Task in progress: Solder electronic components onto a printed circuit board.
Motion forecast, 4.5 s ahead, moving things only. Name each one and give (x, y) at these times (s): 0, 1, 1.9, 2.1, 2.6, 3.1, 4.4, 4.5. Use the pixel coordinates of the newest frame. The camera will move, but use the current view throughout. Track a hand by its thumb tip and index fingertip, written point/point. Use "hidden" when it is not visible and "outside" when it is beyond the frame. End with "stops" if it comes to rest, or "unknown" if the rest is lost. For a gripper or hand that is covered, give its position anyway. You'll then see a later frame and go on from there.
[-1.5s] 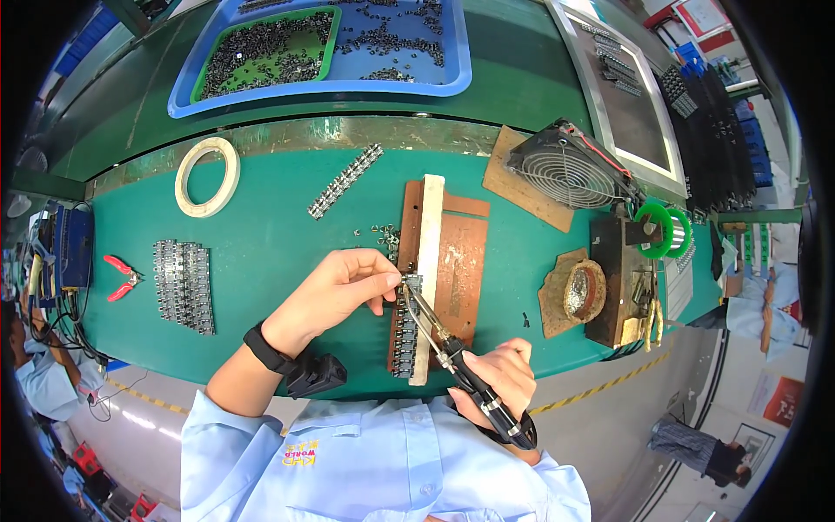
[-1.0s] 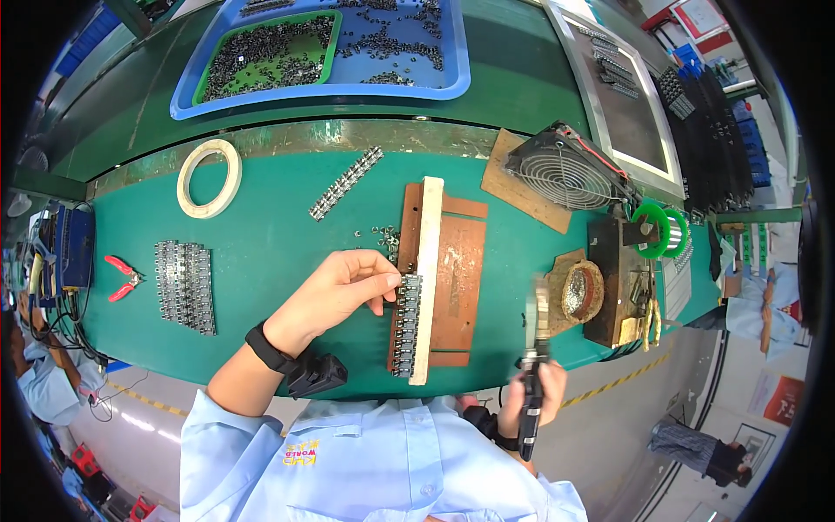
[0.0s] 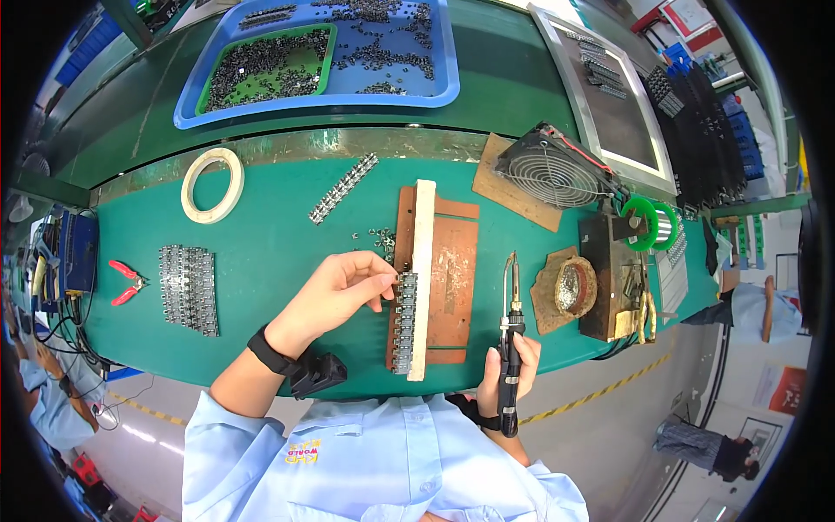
black-handled soldering iron: (510, 342) (536, 349) (585, 393) (576, 393) (528, 395) (525, 401) (522, 382) (520, 380)
narrow circuit board strip: (404, 322) (436, 315) (425, 320) (414, 325) (314, 301) (207, 302) (213, 297) (213, 297)
narrow circuit board strip: (343, 188) (343, 188) (343, 188) (343, 188) (343, 188) (343, 188) (374, 293) (388, 323)
left hand: (392, 279)/(396, 285) (452, 328)/(455, 312) (483, 384)/(477, 371) (469, 384)/(466, 370) (301, 365)/(299, 355) (193, 342)/(185, 333) (379, 353)/(388, 340) (401, 391)/(409, 378)
right hand: (491, 352)/(514, 335) (517, 352)/(544, 339) (565, 397)/(595, 385) (557, 397)/(587, 385) (502, 402)/(529, 389) (504, 408)/(530, 394) (503, 386)/(531, 376) (500, 391)/(527, 374)

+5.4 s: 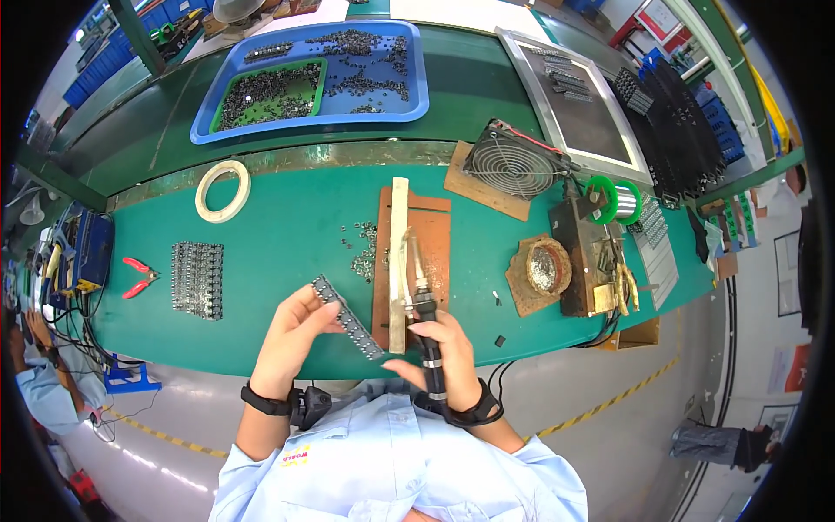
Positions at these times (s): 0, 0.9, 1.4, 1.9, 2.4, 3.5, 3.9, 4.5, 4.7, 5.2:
black-handled soldering iron: (425, 317) (476, 318) (473, 312) (474, 311) (471, 313) (467, 322) (459, 328) (457, 309) (462, 312) (474, 308)
narrow circuit board strip: (347, 318) (391, 289) stops
left hand: (343, 312)/(350, 302) (395, 282)/(387, 264) (402, 277)/(391, 257) (402, 276)/(393, 257) (401, 279)/(390, 261) (356, 279)/(354, 250) (367, 274)/(369, 249) (349, 255)/(351, 239) (348, 251)/(351, 237) (341, 236)/(344, 225)
right hand: (397, 351)/(419, 323) (441, 338)/(469, 314) (451, 328)/(469, 311) (449, 328)/(467, 310) (444, 328)/(462, 311) (432, 335)/(455, 321) (433, 337)/(451, 327) (432, 325)/(449, 313) (435, 328)/(453, 316) (445, 321)/(463, 312)

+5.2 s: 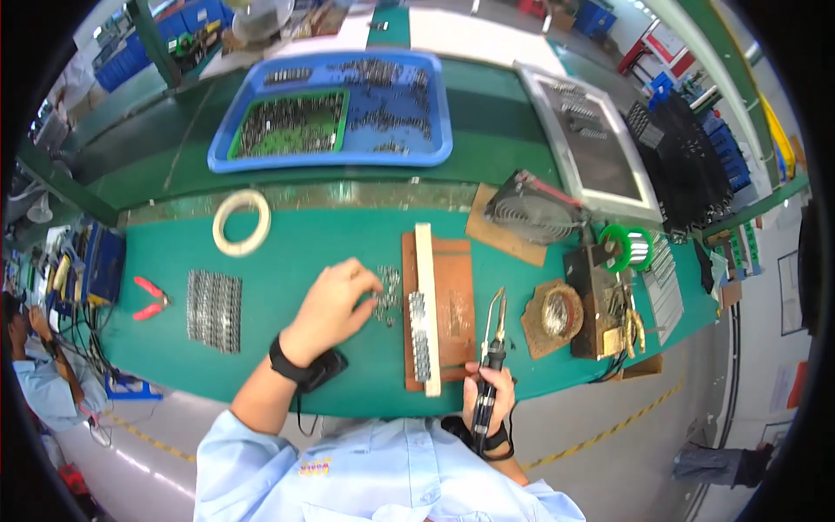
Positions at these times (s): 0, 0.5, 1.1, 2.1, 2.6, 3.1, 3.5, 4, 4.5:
black-handled soldering iron: (492, 368) (510, 372) (500, 380) (493, 367) (493, 364) (509, 349) (475, 320) (471, 316) (461, 328)
tiny black electronic component: hidden hidden hidden (398, 313) (407, 324) (406, 295) (410, 286) (410, 283) (402, 286)
left hand: (371, 302)/(374, 292) (390, 307)/(393, 301) (377, 295)/(389, 288) (394, 318)/(398, 309) (405, 325)/(405, 321) (401, 298)/(399, 296) (405, 286)/(403, 285) (407, 285)/(404, 283) (397, 288)/(396, 285)
right hand: (465, 379)/(483, 372) (480, 389)/(501, 381) (474, 389)/(494, 381) (467, 377)/(485, 367) (469, 374)/(486, 364) (489, 376)/(511, 348) (458, 347)/(480, 316) (458, 345)/(478, 315) (449, 356)/(469, 325)

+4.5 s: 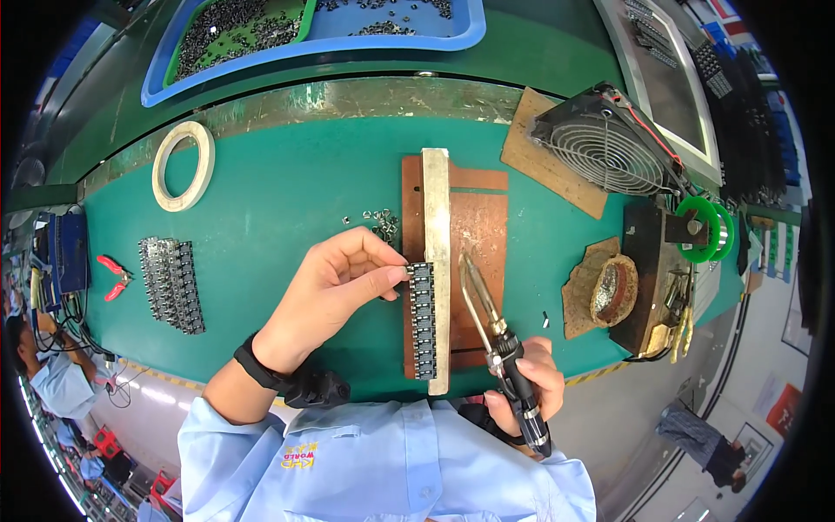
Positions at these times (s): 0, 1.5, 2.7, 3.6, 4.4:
black-handled soldering iron: (505, 352) (471, 362) (475, 362) (529, 374) (518, 359)
tiny black electronic component: hidden hidden hidden (345, 311) (408, 299)
right hand: (478, 393)/(520, 358) (459, 401)/(484, 365) (460, 395)/(485, 362) (498, 413)/(553, 381) (492, 396)/(531, 369)

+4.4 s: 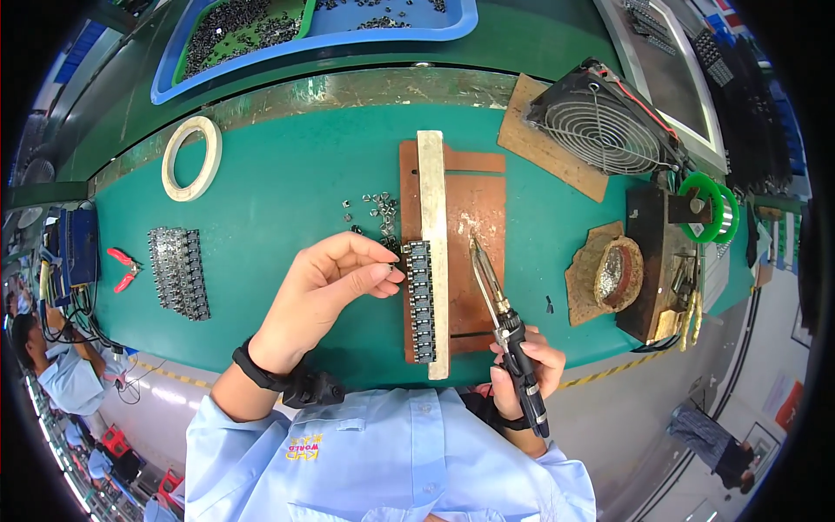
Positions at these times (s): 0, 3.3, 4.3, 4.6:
black-handled soldering iron: (511, 335) (461, 346) (514, 343) (516, 340)
left hand: (387, 273)/(391, 263) (382, 261)/(385, 257) (331, 249)/(332, 242) (366, 263)/(361, 253)
right hand: (485, 374)/(525, 345) (452, 381)/(482, 350) (495, 381)/(537, 352) (499, 376)/(538, 347)

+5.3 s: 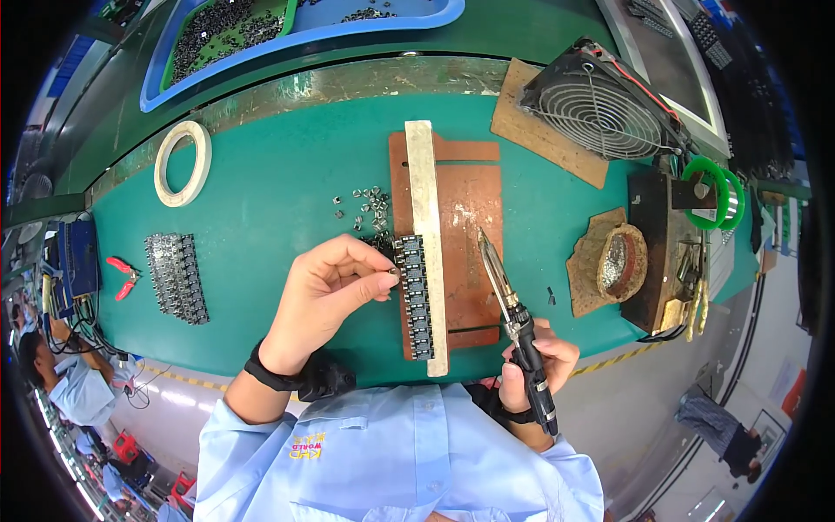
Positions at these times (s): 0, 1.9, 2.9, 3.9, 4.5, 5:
black-handled soldering iron: (521, 331) (464, 356) (461, 364) (559, 357) (564, 365) (632, 397)
left hand: (389, 282)/(384, 270) (383, 274)/(375, 252) unknown
right hand: (500, 368)/(540, 342) (453, 392)/(488, 366) (451, 397)/(482, 374) (531, 380)/(572, 365) (533, 399)/(572, 371) (597, 416)/(633, 399)

